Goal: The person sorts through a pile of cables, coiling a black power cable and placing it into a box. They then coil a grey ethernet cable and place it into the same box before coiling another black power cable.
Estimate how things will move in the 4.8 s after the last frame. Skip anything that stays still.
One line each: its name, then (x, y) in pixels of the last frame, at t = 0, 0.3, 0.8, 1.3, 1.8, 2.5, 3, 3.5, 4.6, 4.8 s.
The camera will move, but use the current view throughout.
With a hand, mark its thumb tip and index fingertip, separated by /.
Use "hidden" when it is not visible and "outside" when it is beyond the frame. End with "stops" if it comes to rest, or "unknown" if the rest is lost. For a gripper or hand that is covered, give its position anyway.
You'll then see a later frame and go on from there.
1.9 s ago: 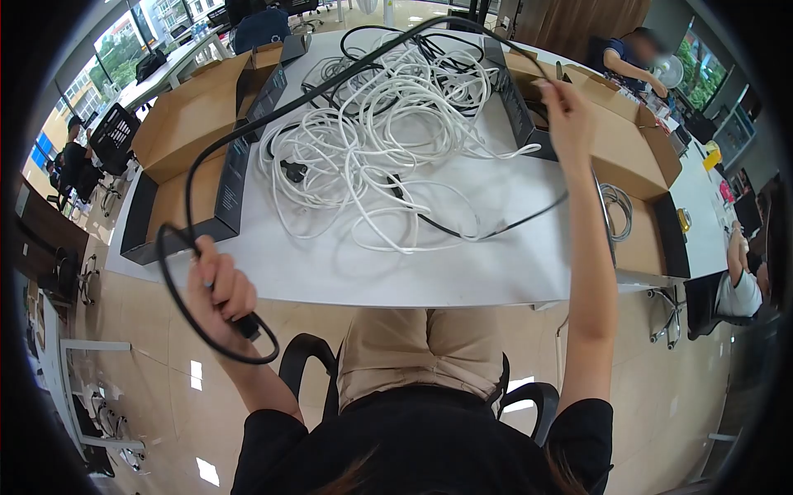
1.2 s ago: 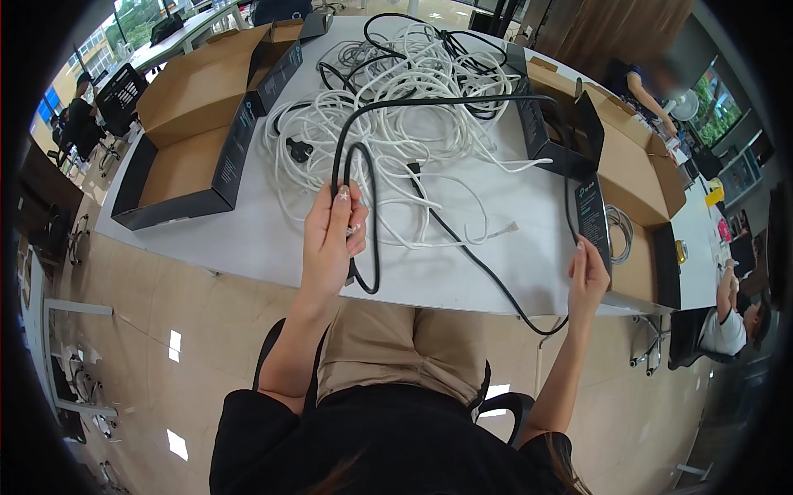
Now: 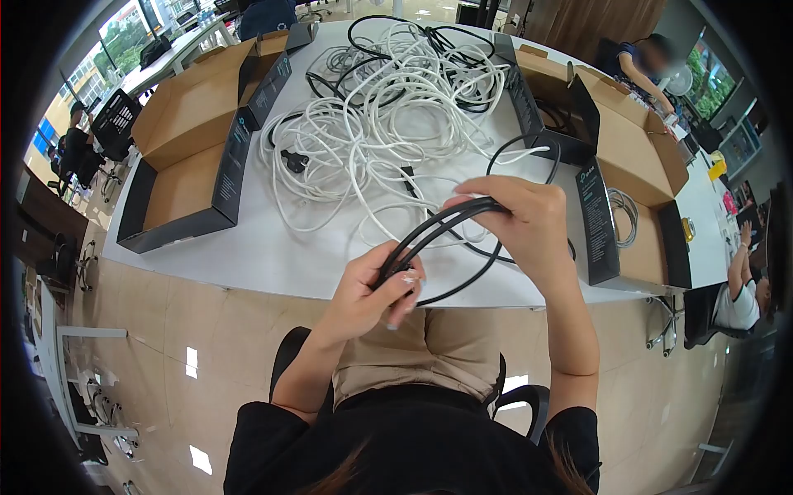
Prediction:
black power cable: (456, 213) (462, 234) (468, 189) (448, 255) (431, 274) (425, 278) (619, 206) (671, 274) (582, 215) (577, 193)
left hand: (404, 267)/(419, 267) (396, 261)/(413, 257) (378, 236)/(404, 237) (374, 279)/(385, 275) (422, 284)/(402, 262) (375, 290)/(384, 275) (493, 301)/(504, 268) (551, 242)/(541, 203) (547, 185)/(547, 204) (549, 190)/(549, 194)
right hand: (460, 210)/(466, 192) (486, 241)/(486, 231) (544, 188)/(535, 197) (488, 253)/(472, 248) (441, 268)/(442, 272) (452, 300)/(455, 270) (665, 279)/(659, 235) (720, 350)/(726, 312) (578, 220)/(596, 166) (579, 201)/(592, 174)

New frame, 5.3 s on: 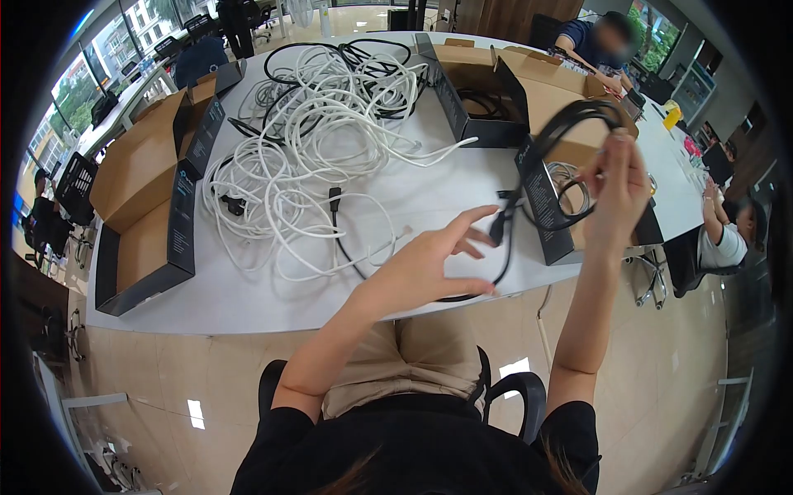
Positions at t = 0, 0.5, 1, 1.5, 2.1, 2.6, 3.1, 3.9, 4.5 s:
black power cable: (551, 142) (669, 202) (644, 186) (571, 196) (405, 222) (364, 193) (364, 194) (367, 199) (378, 224)
left hand: (493, 285)/(494, 211) (422, 215)/(431, 198) (392, 105)/(404, 86) (436, 359)/(439, 352) (398, 307)/(363, 231) (378, 273)/(380, 238) (317, 262)/(339, 279) (326, 268)/(342, 267) (346, 276)/(361, 267)
right hand: (619, 137)/(602, 132) (739, 222)/(726, 195) (697, 204)/(677, 187) (631, 164)/(600, 156) (435, 235)/(426, 229) (405, 199)/(378, 205) (405, 212)/(395, 200) (416, 259)/(437, 193) (420, 260)/(458, 215)

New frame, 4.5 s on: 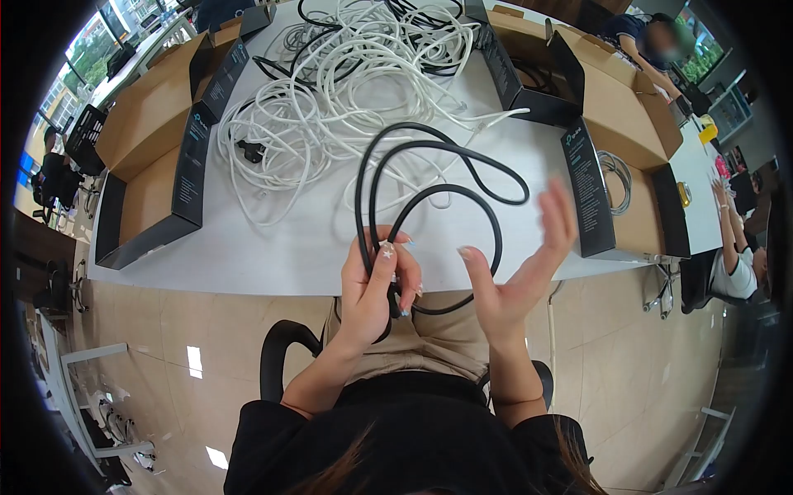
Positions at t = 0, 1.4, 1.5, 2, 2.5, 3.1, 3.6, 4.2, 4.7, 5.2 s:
black power cable: (428, 188) (574, 219) (574, 220) (460, 249) (451, 343) (497, 290) (554, 238) (482, 214) (456, 213) (446, 217)
left hand: (383, 246)/(401, 236) (358, 267)/(374, 248) (352, 273)/(359, 252) (267, 307)/(264, 301) (191, 419)/(201, 394) (256, 384)/(241, 403) (353, 201)/(405, 154) (375, 233)/(336, 182) (366, 238)/(377, 206) (375, 192)/(397, 179)
right hand: (476, 239)/(530, 194) (652, 228)/(643, 207) (651, 222)/(644, 200) (553, 205)/(544, 181) (529, 234)/(516, 207) (578, 217)/(574, 198) (606, 227)/(607, 208) (593, 219)/(590, 193) (559, 215)/(561, 192) (532, 214)/(528, 191)

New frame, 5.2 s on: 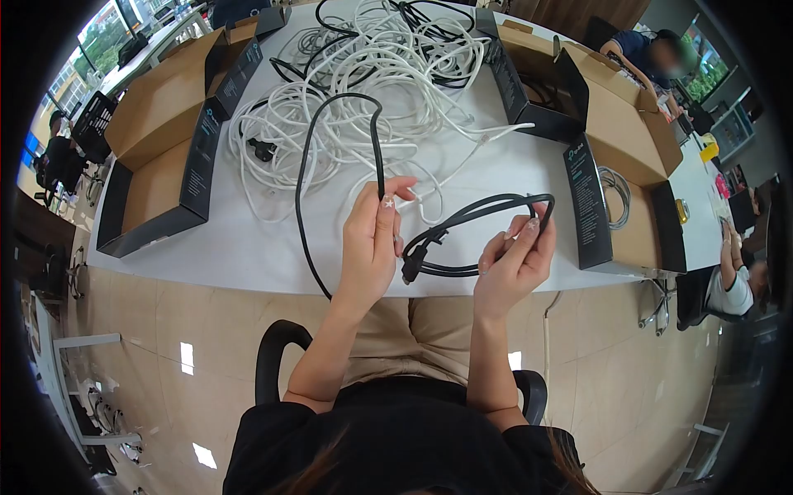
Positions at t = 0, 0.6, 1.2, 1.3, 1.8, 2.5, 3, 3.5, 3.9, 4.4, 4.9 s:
black power cable: (452, 223) (446, 216) (447, 367) (440, 379) (361, 242) (426, 220) (436, 219) (425, 187) (430, 217) (435, 235) (425, 233)
left hand: (386, 195)/(406, 184) (411, 230)/(416, 195) (434, 371)/(438, 366) (429, 394)/(435, 389) (258, 239)/(271, 236) (342, 207)/(347, 205) (358, 208)/(357, 206) (356, 217)/(383, 243) (376, 250)/(406, 250) (368, 225)/(377, 277) (330, 224)/(348, 275)
right hand: (534, 224)/(530, 201) (527, 225)/(527, 202) (420, 182)/(423, 155) (418, 175)/(408, 162) (497, 262)/(481, 240) (448, 256)/(460, 220) (468, 248)/(488, 183) (472, 205)/(486, 215) (477, 221)/(491, 233) (469, 243)/(497, 244) (447, 274)/(466, 233)

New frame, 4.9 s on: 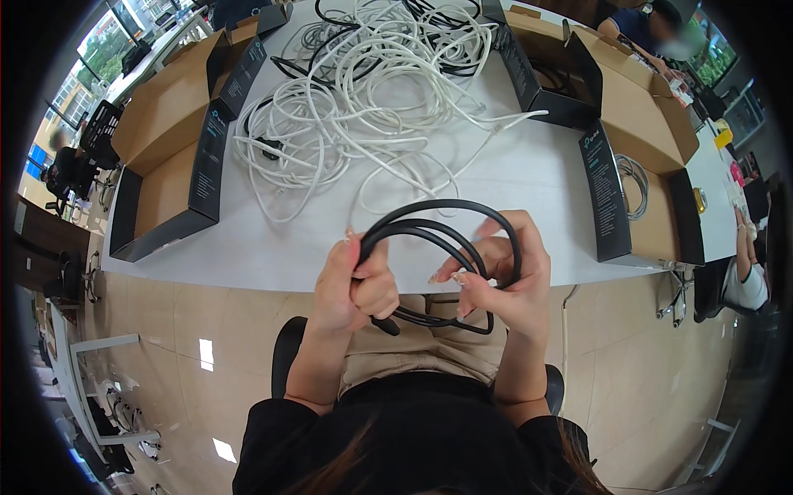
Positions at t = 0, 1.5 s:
black power cable: (436, 231) (456, 241)
left hand: (336, 225)/(357, 276) (375, 220)/(383, 253)
right hand: (459, 274)/(479, 230) (603, 232)/(564, 229)

